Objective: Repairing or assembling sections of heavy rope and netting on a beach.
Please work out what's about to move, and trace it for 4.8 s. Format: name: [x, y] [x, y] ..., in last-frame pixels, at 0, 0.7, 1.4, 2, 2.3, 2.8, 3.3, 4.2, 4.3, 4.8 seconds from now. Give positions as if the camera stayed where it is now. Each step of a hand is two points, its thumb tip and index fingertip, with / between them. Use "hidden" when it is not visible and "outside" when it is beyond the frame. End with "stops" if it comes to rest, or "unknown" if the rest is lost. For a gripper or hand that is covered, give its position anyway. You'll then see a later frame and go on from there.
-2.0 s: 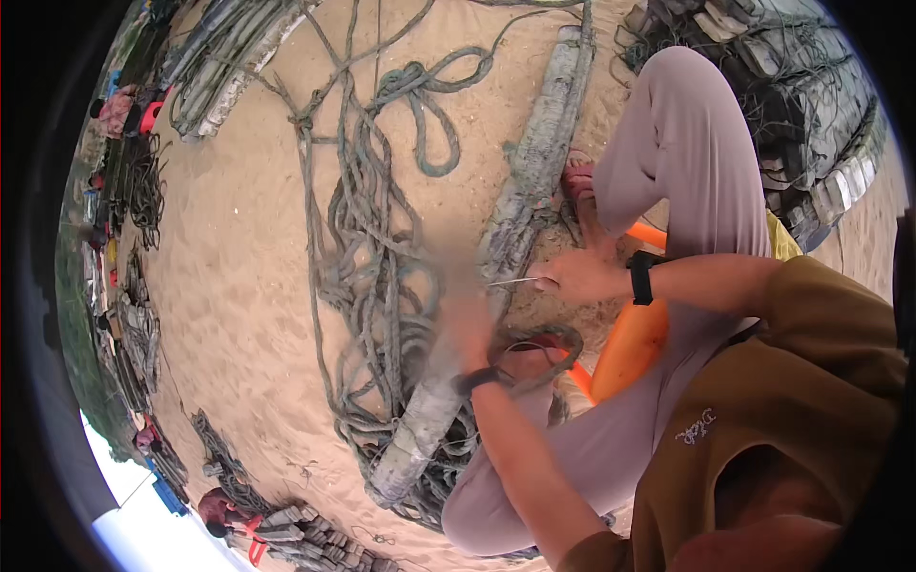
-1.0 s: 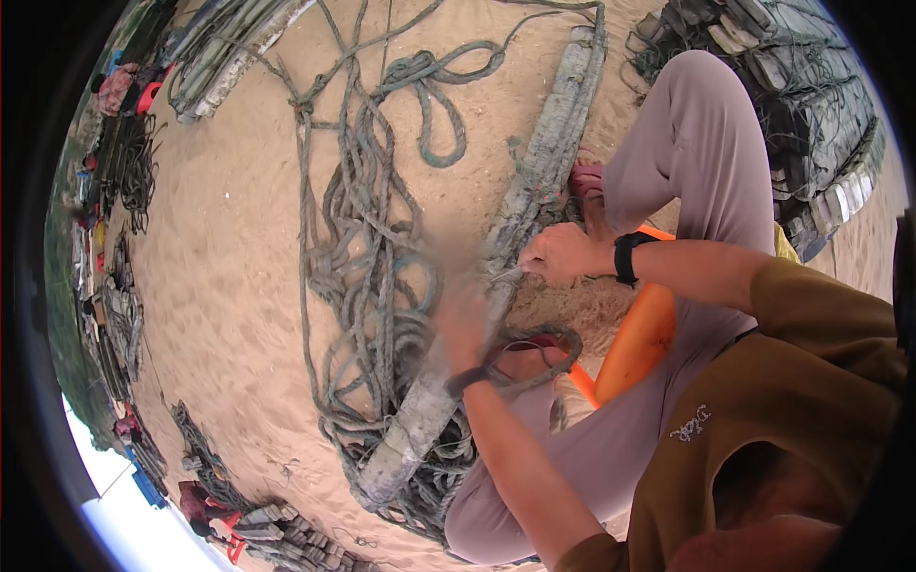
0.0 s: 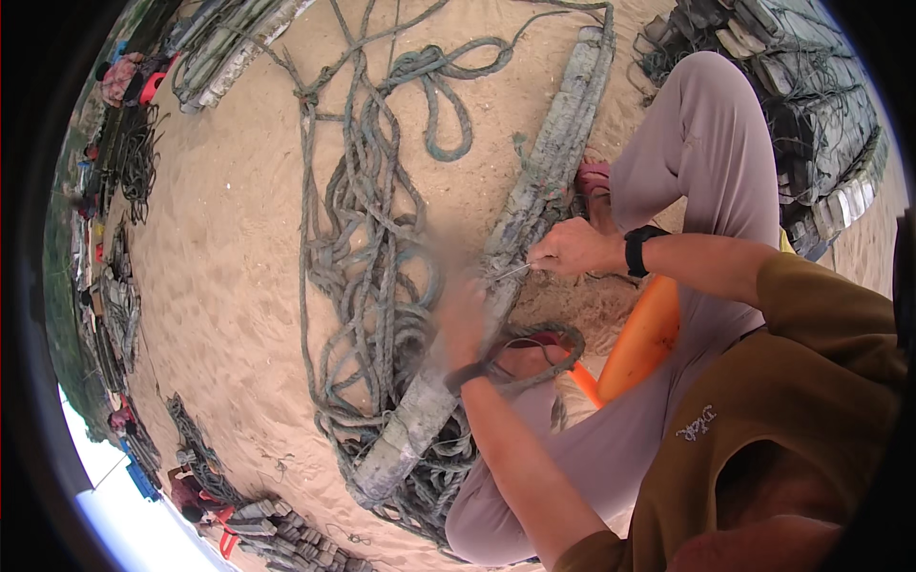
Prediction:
right hand: [536, 266]/[536, 264] [532, 268]/[537, 266] [534, 265]/[538, 263] [528, 267]/[533, 269] [533, 280]/[541, 275] [533, 266]/[543, 265] [532, 271]/[541, 269] [528, 283]/[542, 278] [532, 289]/[545, 279] [538, 295]/[557, 288]

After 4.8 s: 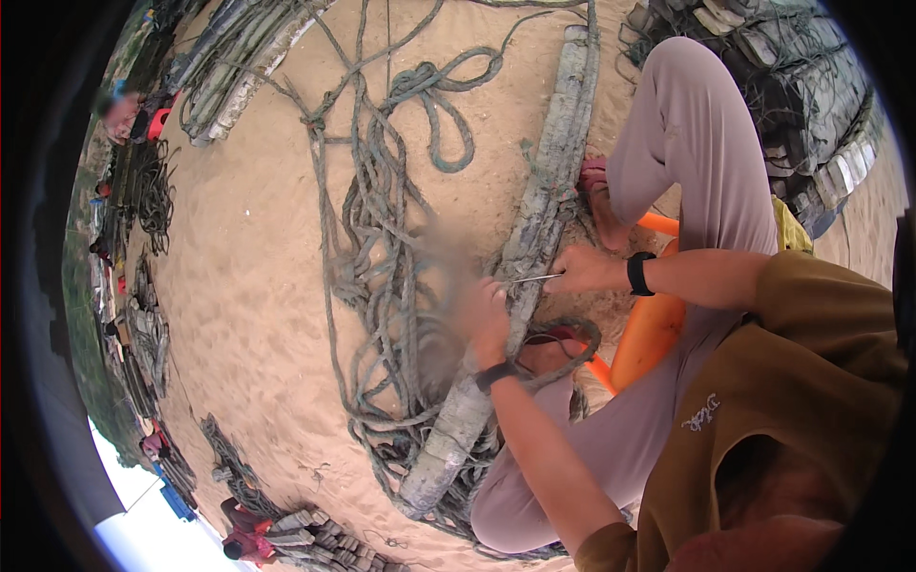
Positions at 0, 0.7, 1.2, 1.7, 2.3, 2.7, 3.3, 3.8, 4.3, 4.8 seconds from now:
thin metal knife tool: [540, 277] [524, 282] [520, 283] [534, 293] [529, 291] [521, 281] [553, 258] [556, 303] [567, 254] [530, 234]
thick grey-green rope: [593, 337] [596, 340] [595, 339] [597, 340] [596, 341] [598, 339] [595, 342] [571, 398] [600, 345] [594, 335]
left hand: [499, 292]/[495, 285] [516, 294]/[512, 288] [517, 297]/[513, 291] [521, 297]/[517, 291] [515, 297]/[511, 290] [515, 296]/[508, 290] [512, 298]/[503, 292] [532, 300]/[531, 317] [496, 286]/[483, 288] [499, 280]/[480, 268]
right hand: [546, 291]/[564, 283] [537, 289]/[550, 290] [542, 296]/[552, 286] [550, 299]/[559, 291] [545, 297]/[558, 292] [537, 294]/[550, 284] [554, 277]/[565, 282] [540, 338]/[547, 342] [553, 287]/[561, 287] [514, 250]/[518, 253]

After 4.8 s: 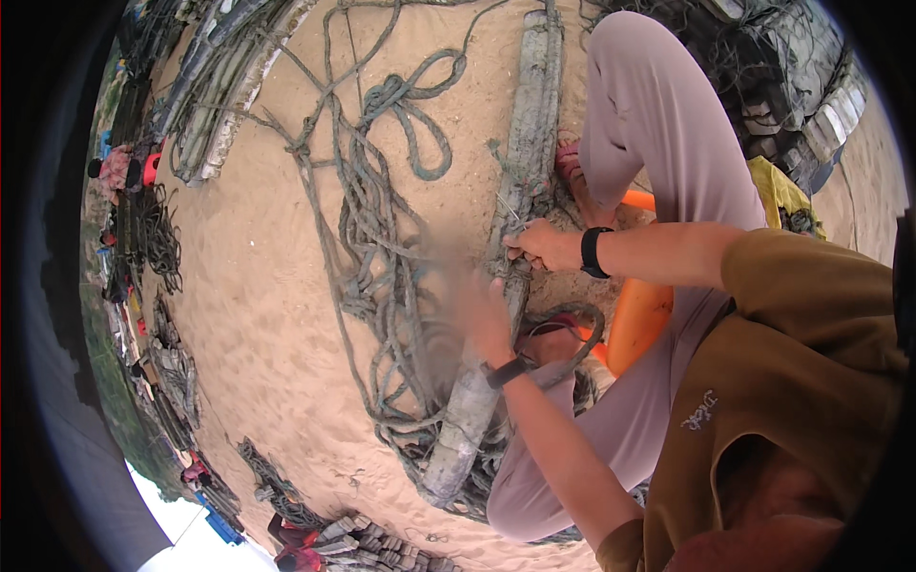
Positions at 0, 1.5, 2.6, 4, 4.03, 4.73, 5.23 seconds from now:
thin metal knife tool: [518, 229] [519, 251] [516, 260] [512, 273] [510, 279] [504, 276] [504, 288]
left hand: [491, 279]/[472, 269] [493, 292]/[484, 286] [485, 292]/[480, 288] [486, 295]/[481, 292] [486, 296]/[482, 293] [489, 300]/[486, 297] [494, 296]/[490, 292]
right hand: [503, 247]/[508, 248] [523, 258]/[522, 258] [525, 260]/[529, 260] [516, 288]/[537, 285] [517, 294]/[538, 289] [515, 292]/[522, 290] [507, 305]/[526, 302]

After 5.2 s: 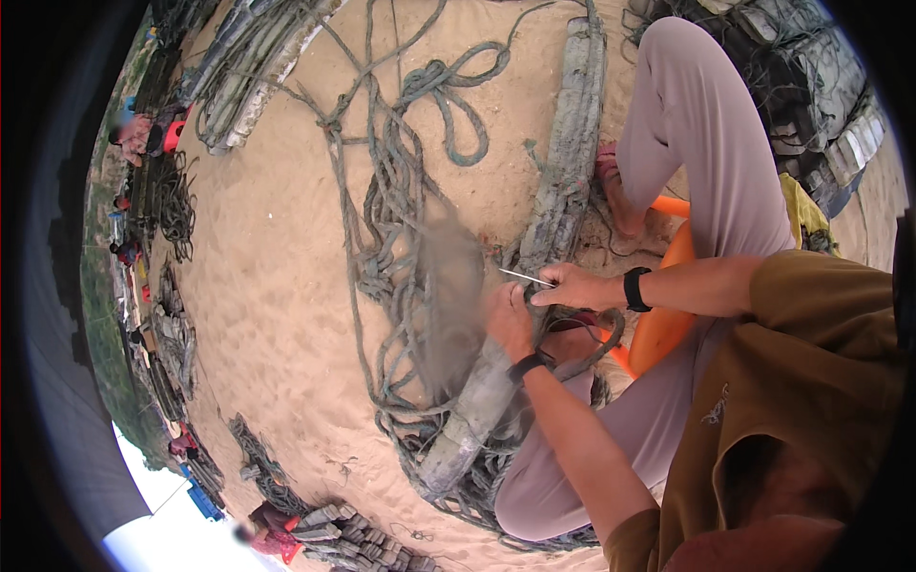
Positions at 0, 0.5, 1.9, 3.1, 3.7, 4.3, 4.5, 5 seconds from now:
long grey foam float bundle: [537, 257] [539, 255] [539, 249] [530, 276] [527, 275] [534, 253] [537, 247] [545, 240]
thin metal knife tool: [531, 279] [552, 298] [572, 251] [581, 265] [565, 251] [602, 267] [609, 249] hidden
left hand: [518, 289]/[514, 284] [518, 287]/[511, 285] [563, 284]/[567, 292] [515, 232]/[516, 241] [513, 323]/[522, 324] [509, 297]/[497, 304] [529, 239]/[511, 233] [545, 235]/[538, 225]
right hand: [533, 295]/[551, 295] [561, 309]/[566, 298] [556, 269]/[559, 277] [556, 213]/[552, 214] [552, 267]/[552, 273] [561, 260]/[576, 270] [568, 232]/[576, 245] [559, 242]/[567, 250]

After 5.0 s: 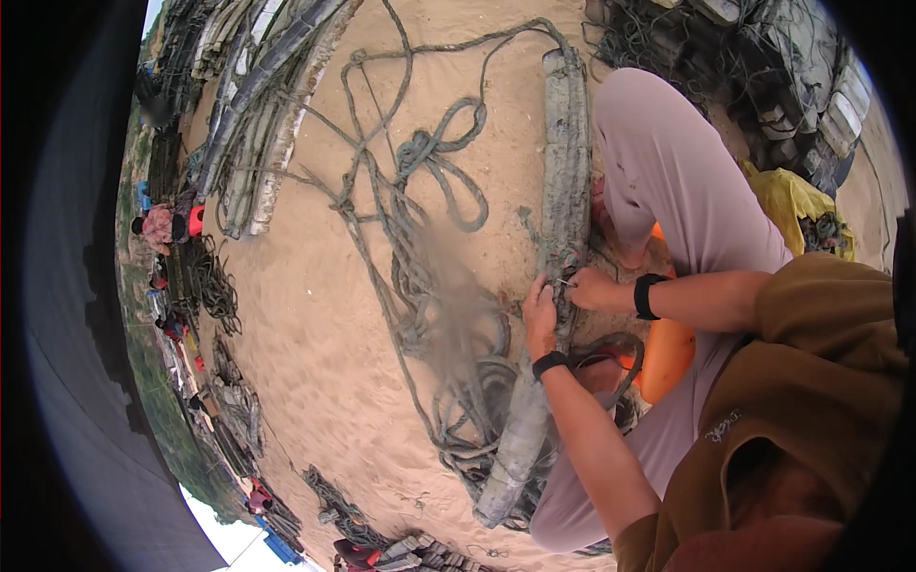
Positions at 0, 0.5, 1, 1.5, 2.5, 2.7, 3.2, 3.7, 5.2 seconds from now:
long grey foam float bundle: [554, 290] [565, 301] [560, 303] [549, 321] [544, 312] [541, 313] [541, 316] [544, 320] [553, 320]
thin metal knife tool: hidden hidden hidden hidden hidden hidden hidden [567, 332] [601, 310]
thick grey-green rope: [635, 350] [635, 350] [635, 350] [635, 350] [634, 345] [634, 350] [637, 365] [627, 390] [571, 422]
left hand: [551, 288]/[545, 277] [534, 285]/[533, 284] [547, 302]/[544, 303] [482, 359]/[461, 352] [536, 348]/[524, 347] [540, 350]/[529, 348] [539, 356]/[524, 345] [569, 357]/[580, 352] [563, 345]/[513, 334]
right hand: [565, 294]/[574, 298] [559, 300]/[565, 306] [488, 348]/[495, 350] [521, 319]/[534, 327] [599, 346]/[595, 349] [569, 330]/[564, 319] [538, 349]/[546, 349] [565, 348]/[574, 349] [570, 267]/[572, 281]

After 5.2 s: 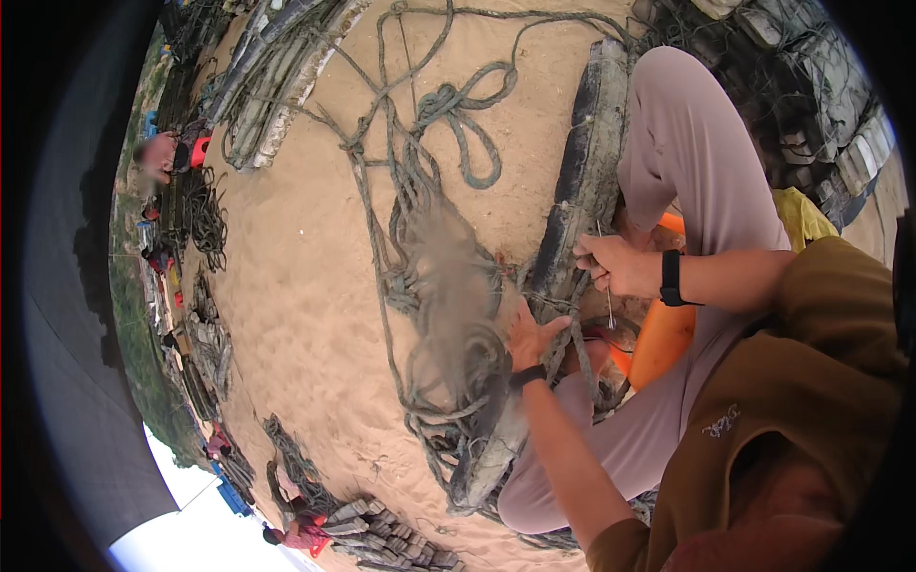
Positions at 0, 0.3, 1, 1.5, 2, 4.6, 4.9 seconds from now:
long grey foam float bundle: [554, 283] [546, 292] [531, 252] [542, 277] [538, 285] stops
thin metal knife tool: [605, 279] [614, 308] [575, 337] [622, 271] [586, 203] hidden [624, 268]
short piece of thin twine: [551, 303] [551, 303] [547, 298] [551, 248] [501, 223] [402, 327] [370, 337]
left hand: [558, 313]/[509, 293] [560, 330]/[512, 307] [518, 303]/[502, 292] [542, 317]/[506, 296] [456, 282]/[455, 280] [383, 344]/[396, 345] [332, 382]/[350, 381]
right hand: [583, 231]/[582, 245] [596, 285]/[598, 292] [564, 310]/[566, 328] [571, 247]/[585, 280] [552, 143]/[538, 164] [546, 111]/[520, 82] [586, 203]/[591, 216]

